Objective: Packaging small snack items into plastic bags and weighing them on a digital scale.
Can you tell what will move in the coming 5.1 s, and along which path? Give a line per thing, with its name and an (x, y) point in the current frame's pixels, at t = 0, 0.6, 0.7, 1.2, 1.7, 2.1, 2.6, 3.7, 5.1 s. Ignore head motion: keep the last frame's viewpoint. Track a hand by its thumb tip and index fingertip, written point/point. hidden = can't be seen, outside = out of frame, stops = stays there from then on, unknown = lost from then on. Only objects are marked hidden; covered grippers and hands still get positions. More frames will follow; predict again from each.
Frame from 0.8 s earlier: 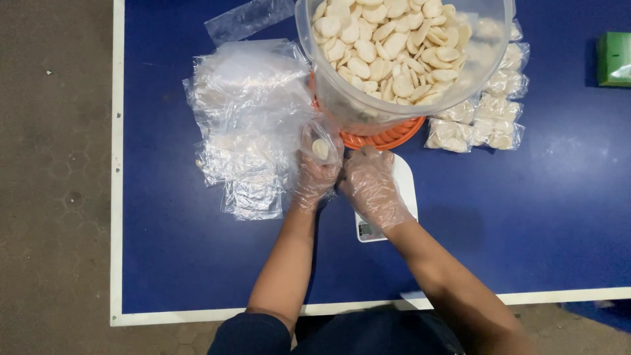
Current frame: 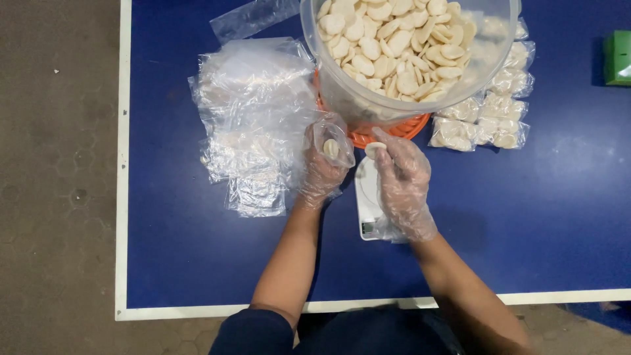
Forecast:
pale oval cracker: hidden hidden hidden hidden (387, 50) (408, 99) hidden hidden hidden
right hand: (375, 147)/(373, 133) (413, 61)/(419, 4) (401, 91)/(398, 27) (400, 74)/(396, 66) (390, 57)/(399, 63) (399, 102)/(409, 99) (373, 124)/(374, 111) (414, 8)/outside (385, 88)/(387, 54)

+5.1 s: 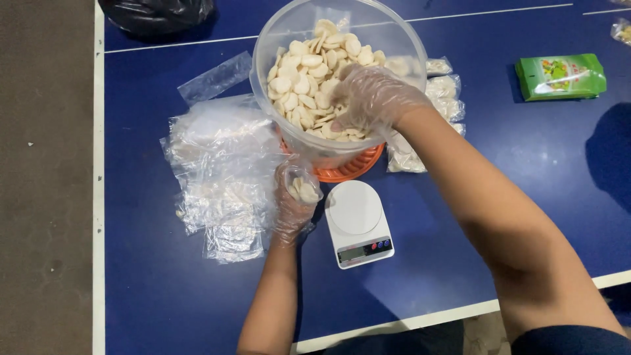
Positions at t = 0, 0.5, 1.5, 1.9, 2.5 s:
pale oval cracker: hidden (327, 96) (300, 184) hidden hidden
right hand: (331, 131)/(330, 103) (325, 117)/(327, 113) (308, 186)/(315, 186) (349, 144)/(353, 150) (334, 132)/(326, 104)

